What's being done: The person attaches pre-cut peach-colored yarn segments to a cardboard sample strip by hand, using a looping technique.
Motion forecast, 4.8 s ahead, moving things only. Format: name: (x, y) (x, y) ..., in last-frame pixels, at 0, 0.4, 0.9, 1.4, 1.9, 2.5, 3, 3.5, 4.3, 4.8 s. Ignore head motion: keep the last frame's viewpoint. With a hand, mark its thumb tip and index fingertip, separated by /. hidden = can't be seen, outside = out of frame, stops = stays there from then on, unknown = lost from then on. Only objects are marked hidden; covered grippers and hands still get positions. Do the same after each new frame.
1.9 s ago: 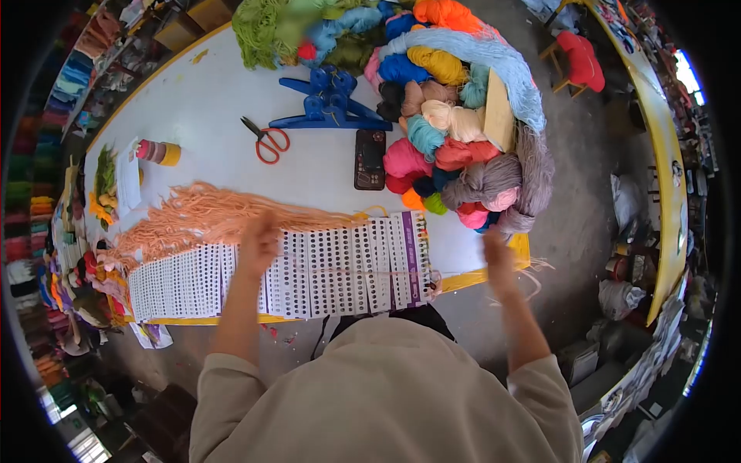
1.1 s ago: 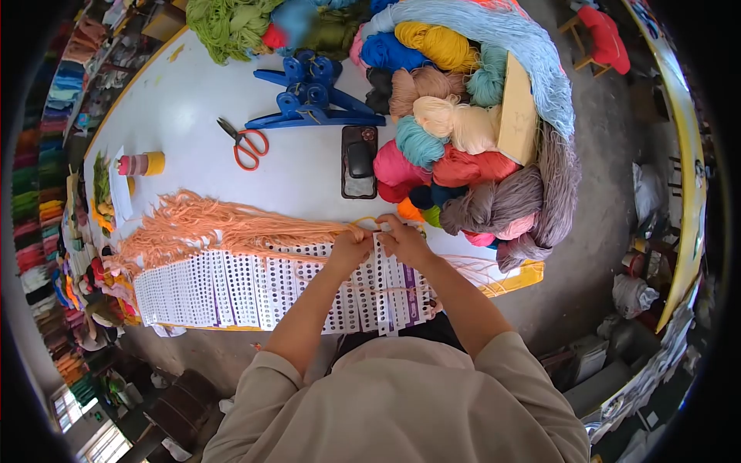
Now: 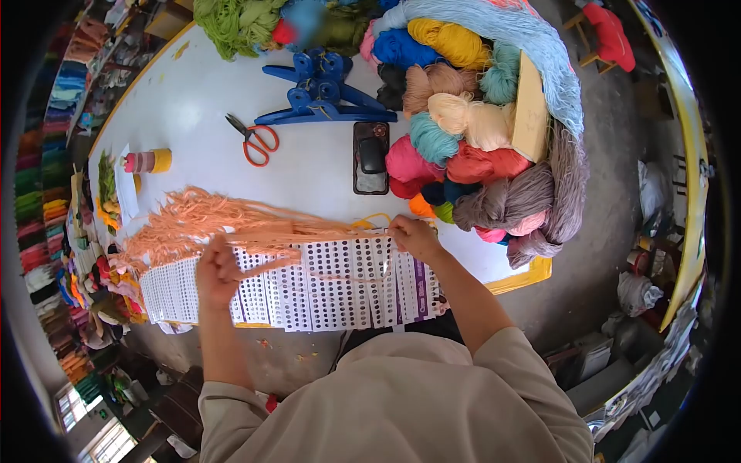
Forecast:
small bunch of peach yarn strands: (255, 270) (236, 281) (273, 349) (263, 388) (276, 398) (291, 391) (303, 366) (328, 353) (164, 268) (318, 257)
peach yarn segment: hidden hidden hidden hidden hidden hidden (330, 365) (363, 353) (562, 311) (416, 236)
left hand: (218, 239)/(218, 248) (229, 270)/(248, 269) (253, 353)/(298, 332) (233, 386)/(274, 379) (243, 407)/(289, 392) (284, 389)/(306, 383) (280, 340)/(303, 351) (302, 336)/(321, 362) (132, 264)/(134, 263) (385, 241)/(389, 241)
right hand: (391, 232)/(393, 233) (386, 236)/(392, 225) (293, 354)/(290, 345) (287, 390)/(287, 382) (301, 392)/(296, 388) (312, 403)/(315, 399) (355, 386)/(354, 382) (385, 358)/(379, 359) (629, 305)/(625, 303) (407, 226)/(409, 221)

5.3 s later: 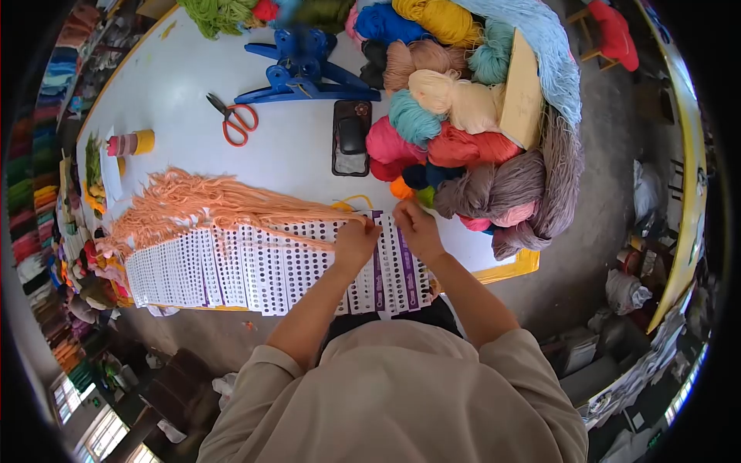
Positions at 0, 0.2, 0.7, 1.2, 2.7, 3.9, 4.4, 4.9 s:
small bunch of peach yarn strands: (303, 241) (304, 239) (307, 231) (318, 233) (249, 359) (248, 391) (240, 396) (242, 389)
peach yarn segment: (396, 215) (381, 214) (383, 211) (385, 230) hidden hidden hidden hidden
left hand: (376, 226)/(371, 227) (380, 224)/(373, 222) (377, 219)/(382, 220) (385, 230)/(394, 226) (239, 359)/(257, 343) (249, 392)/(264, 389) (214, 394)/(237, 388) (209, 389)/(248, 376)
right hand: (396, 215)/(398, 213) (388, 216)/(391, 213) (387, 215)/(389, 209) (386, 223)/(384, 215) (265, 367)/(266, 363) (261, 404)/(261, 397) (261, 400)/(260, 390) (258, 396)/(256, 385)

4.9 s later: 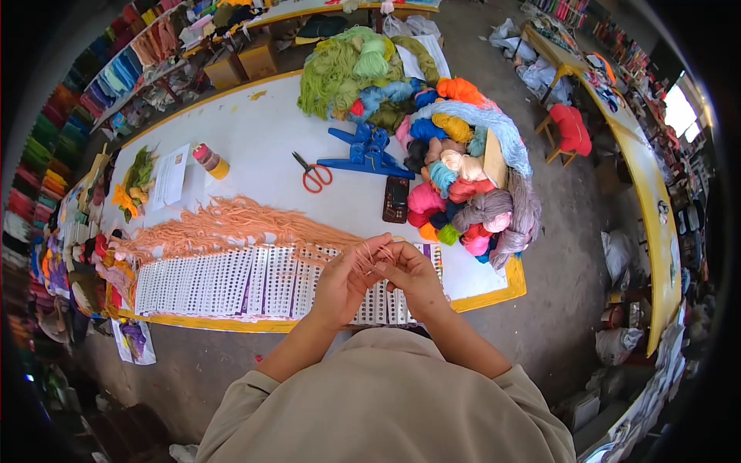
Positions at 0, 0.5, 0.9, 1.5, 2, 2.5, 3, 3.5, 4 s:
small bunch of peach yarn strands: (370, 257) (366, 254) (365, 248) (229, 246) (356, 245) (369, 247) stops
peach yarn segment: hidden hidden hidden (543, 298) (446, 266) (422, 244) stops
left hand: (350, 246)/(383, 239) (357, 247)/(383, 238) (357, 241)/(379, 236) (205, 223)/(208, 225) (406, 240)/(408, 242) (419, 247)/(416, 242) (421, 246)/(417, 243) (421, 244)/(418, 239) (419, 246)/(419, 249)
right hand: (381, 265)/(381, 256) (371, 264)/(373, 260) (383, 251)/(380, 253) (581, 286)/(579, 290) (443, 251)/(443, 250) (426, 245)/(428, 244) (427, 246)/(428, 247) stops

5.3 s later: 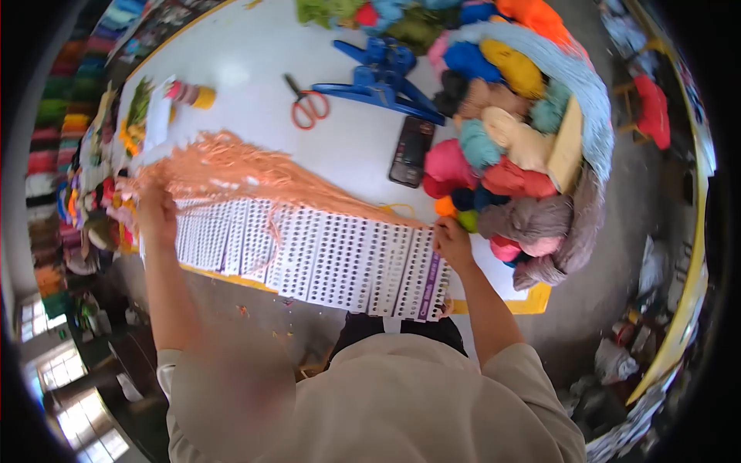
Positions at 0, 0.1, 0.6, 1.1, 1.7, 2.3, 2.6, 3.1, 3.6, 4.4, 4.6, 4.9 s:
small bunch of peach yarn strands: (191, 205) (131, 214) (125, 349) (180, 367) (143, 341) (89, 265) (79, 198) (94, 119) (125, 129) stops
dusty pink yarn skein: hidden hidden (124, 220) (124, 220) (124, 220) (124, 220) (124, 220) (124, 220) (124, 220) (75, 224) (78, 229) (92, 232)
left hand: (154, 181)/(156, 181) (93, 207)/(98, 195) (91, 387)/(96, 374) (149, 393)/(159, 394) (120, 360)/(117, 354) (48, 286)/(50, 284) (39, 203)/(42, 199) (72, 153)/(74, 151) (109, 209)/(105, 209) (78, 231)/(74, 234) (72, 242)/(68, 239) (73, 248)/(77, 231)
right hand: (436, 228)/(437, 228) (436, 231)/(438, 223) (323, 289)/(322, 268) (159, 386)/(163, 387) (120, 348)/(122, 345) (110, 272)/(113, 270) (130, 240)/(126, 231) (151, 263)/(156, 258) (147, 256)/(152, 251) (112, 245)/(113, 231) (82, 247)/(76, 232) (82, 253)/(88, 249)

